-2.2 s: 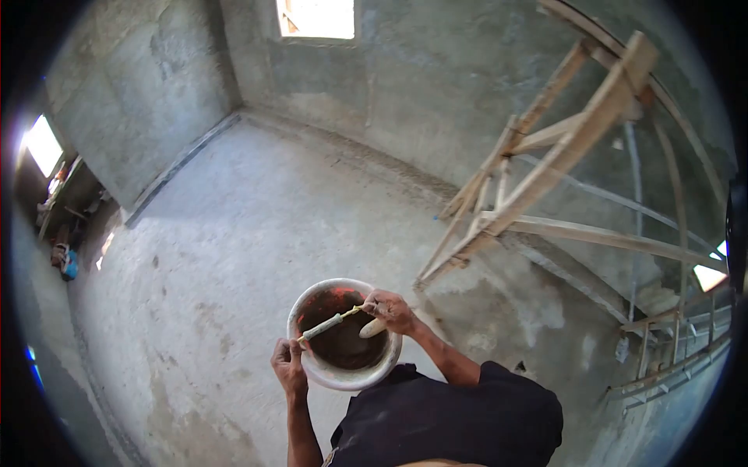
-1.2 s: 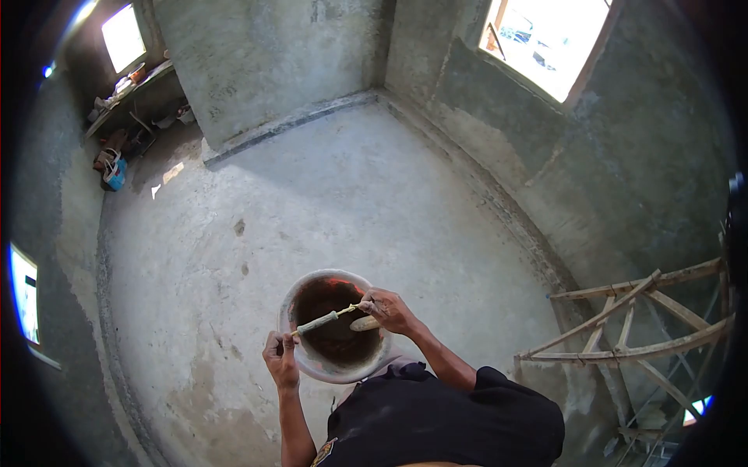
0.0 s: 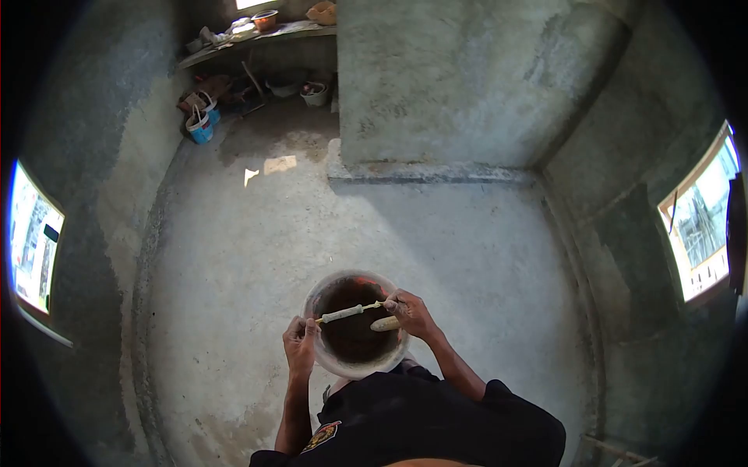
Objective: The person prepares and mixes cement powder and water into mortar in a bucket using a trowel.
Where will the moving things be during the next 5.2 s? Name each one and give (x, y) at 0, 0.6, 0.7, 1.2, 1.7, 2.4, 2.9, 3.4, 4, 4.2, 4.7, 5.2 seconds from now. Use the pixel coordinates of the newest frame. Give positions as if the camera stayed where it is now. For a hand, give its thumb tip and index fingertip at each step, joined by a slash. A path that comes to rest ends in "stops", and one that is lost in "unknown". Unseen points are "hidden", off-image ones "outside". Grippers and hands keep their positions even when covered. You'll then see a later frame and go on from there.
cement-coated grey bucket: (356, 323) (277, 194) (271, 180) (244, 129) (234, 95) (243, 64) (252, 44) (264, 21) (272, 10) (274, 10) stops
trowel with wooden handle: (374, 327) (298, 213) (291, 199) (260, 147) (246, 109) (252, 76) (259, 55) (269, 31) (279, 17) stops
left hand: (311, 319)/(316, 332) (247, 192)/(251, 205) (243, 178)/(246, 190) (227, 124)/(229, 134) (221, 90)/(222, 99) (234, 61)/(234, 66) (245, 41)/(245, 45) (257, 18)/(256, 22) (268, 6)/(268, 9) (270, 7)/(270, 10) (272, 12)/(271, 13) (272, 14)/(271, 14)
right hand: (386, 303)/(387, 306) (301, 176)/(307, 186) (295, 162)/(300, 172) (265, 117)/(270, 125) (251, 87)/(255, 94) (257, 58)/(260, 64) (264, 40)/(266, 45) (275, 17)/(277, 21) (285, 4)/(286, 8) (286, 5)/(288, 9) stops

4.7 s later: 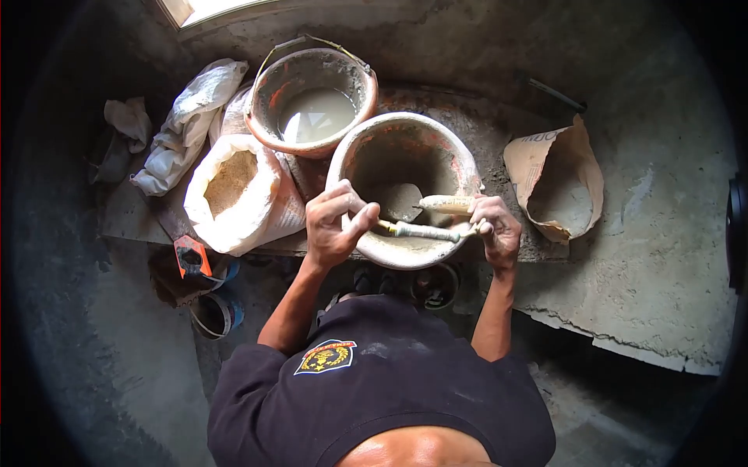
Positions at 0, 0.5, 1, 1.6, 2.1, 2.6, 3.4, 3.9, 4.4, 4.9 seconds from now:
cement-coated grey bucket: (403, 190) (411, 188) (428, 187) (416, 186) (412, 188) (419, 184) (431, 187) (411, 187) (414, 192) (391, 201)
trowel with wooden handle: (421, 204) (421, 204) (421, 204) (421, 204) (421, 204) (427, 197) (414, 206) (459, 176) (471, 181) (458, 191)
left hand: (376, 209)/(369, 214) (378, 236)/(375, 228) (395, 188)/(386, 189) (399, 210)/(388, 212) (395, 230)/(384, 233) (395, 247)/(388, 237) (397, 244)/(396, 232) (366, 230)/(329, 206) (355, 222)/(343, 198) (330, 213)/(319, 184)
right hand: (484, 229)/(477, 218) (476, 233)/(476, 225) (500, 202)/(497, 198) (462, 200)/(487, 200) (462, 209)/(479, 183) (464, 204)/(469, 179) (444, 218)/(437, 193) (504, 215)/(508, 194) (484, 239)/(481, 215) (460, 243)/(459, 236)

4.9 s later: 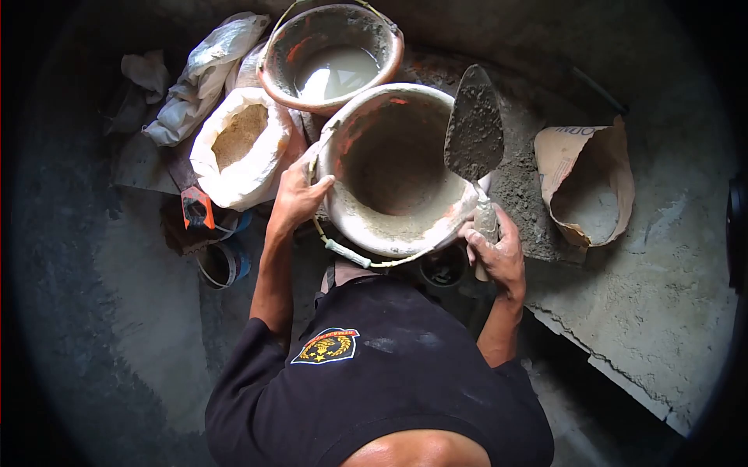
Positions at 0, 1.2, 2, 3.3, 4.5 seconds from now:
cement-coated grey bucket: (401, 170) (363, 166) stops
trowel with wooden handle: (478, 170) (198, 154) (235, 154) (218, 159) (197, 162)
open white sack of powder: (245, 148) (219, 144) (240, 144) (258, 143) (255, 142)
left hand: (334, 175)/(326, 144) (205, 147)/(211, 145) (224, 179)/(222, 188) (220, 151)/(227, 141) (278, 219)/(281, 218)
right hand: (470, 229)/(471, 221) (239, 173)/(245, 174) (258, 181)/(275, 173) (222, 170)/(233, 167) (231, 158)/(238, 168)

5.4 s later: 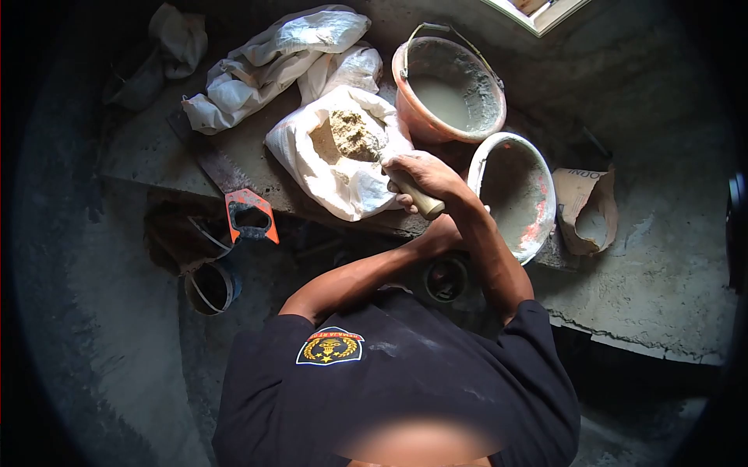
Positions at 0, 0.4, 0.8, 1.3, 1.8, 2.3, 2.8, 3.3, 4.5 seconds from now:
cement-coated grey bucket: (511, 198) (493, 210) (481, 209) stops
trowel with wooden handle: (378, 159) (378, 154) (389, 152) (446, 158) (521, 223) (491, 218) (509, 221) (514, 217) (370, 164)
left hand: (480, 231)/(477, 226) (456, 227)/(448, 232) (423, 206)/(421, 215) (431, 198)/(431, 205) (436, 201)/(431, 219) (435, 201)/(435, 216) (436, 200)/(434, 215) (437, 199)/(436, 212) (306, 176)/(302, 170)
right hand: (387, 163)/(387, 172) (388, 159)/(384, 171) (403, 158)/(394, 171) (464, 171)/(453, 178) (537, 238)/(529, 241) (504, 234)/(506, 228) (522, 249)/(528, 236) (526, 248)/(532, 235) (358, 190)/(370, 188)

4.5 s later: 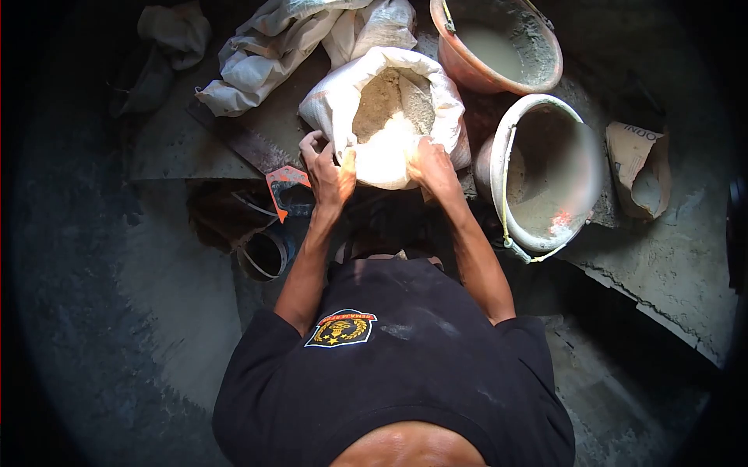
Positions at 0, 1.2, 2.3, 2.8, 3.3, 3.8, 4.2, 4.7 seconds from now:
trowel with wooden handle: (420, 126) (382, 148) (457, 122) (578, 195) (554, 188) (558, 189) (552, 196) (554, 170)
left hand: (351, 150)/(345, 143) (327, 137)/(319, 122) (380, 164)/(361, 133) (475, 193)/(478, 170) (504, 205)/(494, 164) (502, 206)/(489, 160) (500, 204)/(487, 156) (358, 131)/(333, 111)
right hand: (410, 156)/(422, 152) (388, 157)/(389, 172) (479, 135)/(472, 153) (593, 213)/(581, 221) (554, 217)/(565, 206) (557, 222)/(567, 212) (554, 225)/(565, 216) (551, 225)/(546, 213)

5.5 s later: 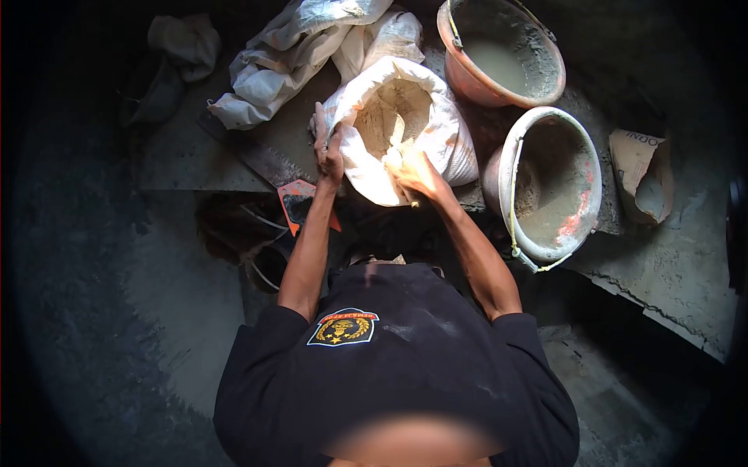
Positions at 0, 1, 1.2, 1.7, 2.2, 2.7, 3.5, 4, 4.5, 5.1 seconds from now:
trowel with wooden handle: (399, 144) (399, 159) (410, 156) (431, 158) (537, 173) (567, 202) (571, 198) (568, 202) (496, 184) (399, 145)
left hand: (338, 129)/(319, 105) (344, 124)/(325, 109) (346, 123)/(324, 109) (348, 131)/(314, 116) (456, 201)/(452, 170) (516, 219)/(486, 173) (517, 218)/(486, 171) (515, 219)/(484, 171) (410, 176)/(390, 156) (348, 145)/(333, 128)
right hand: (389, 166)/(393, 162) (402, 163)/(404, 179) (417, 166)/(416, 177) (443, 167)/(441, 179) (563, 191)/(549, 201) (567, 227)/(575, 221) (574, 235)/(586, 226) (572, 232)/(583, 227) (513, 237)/(506, 233) (398, 173)/(397, 161)

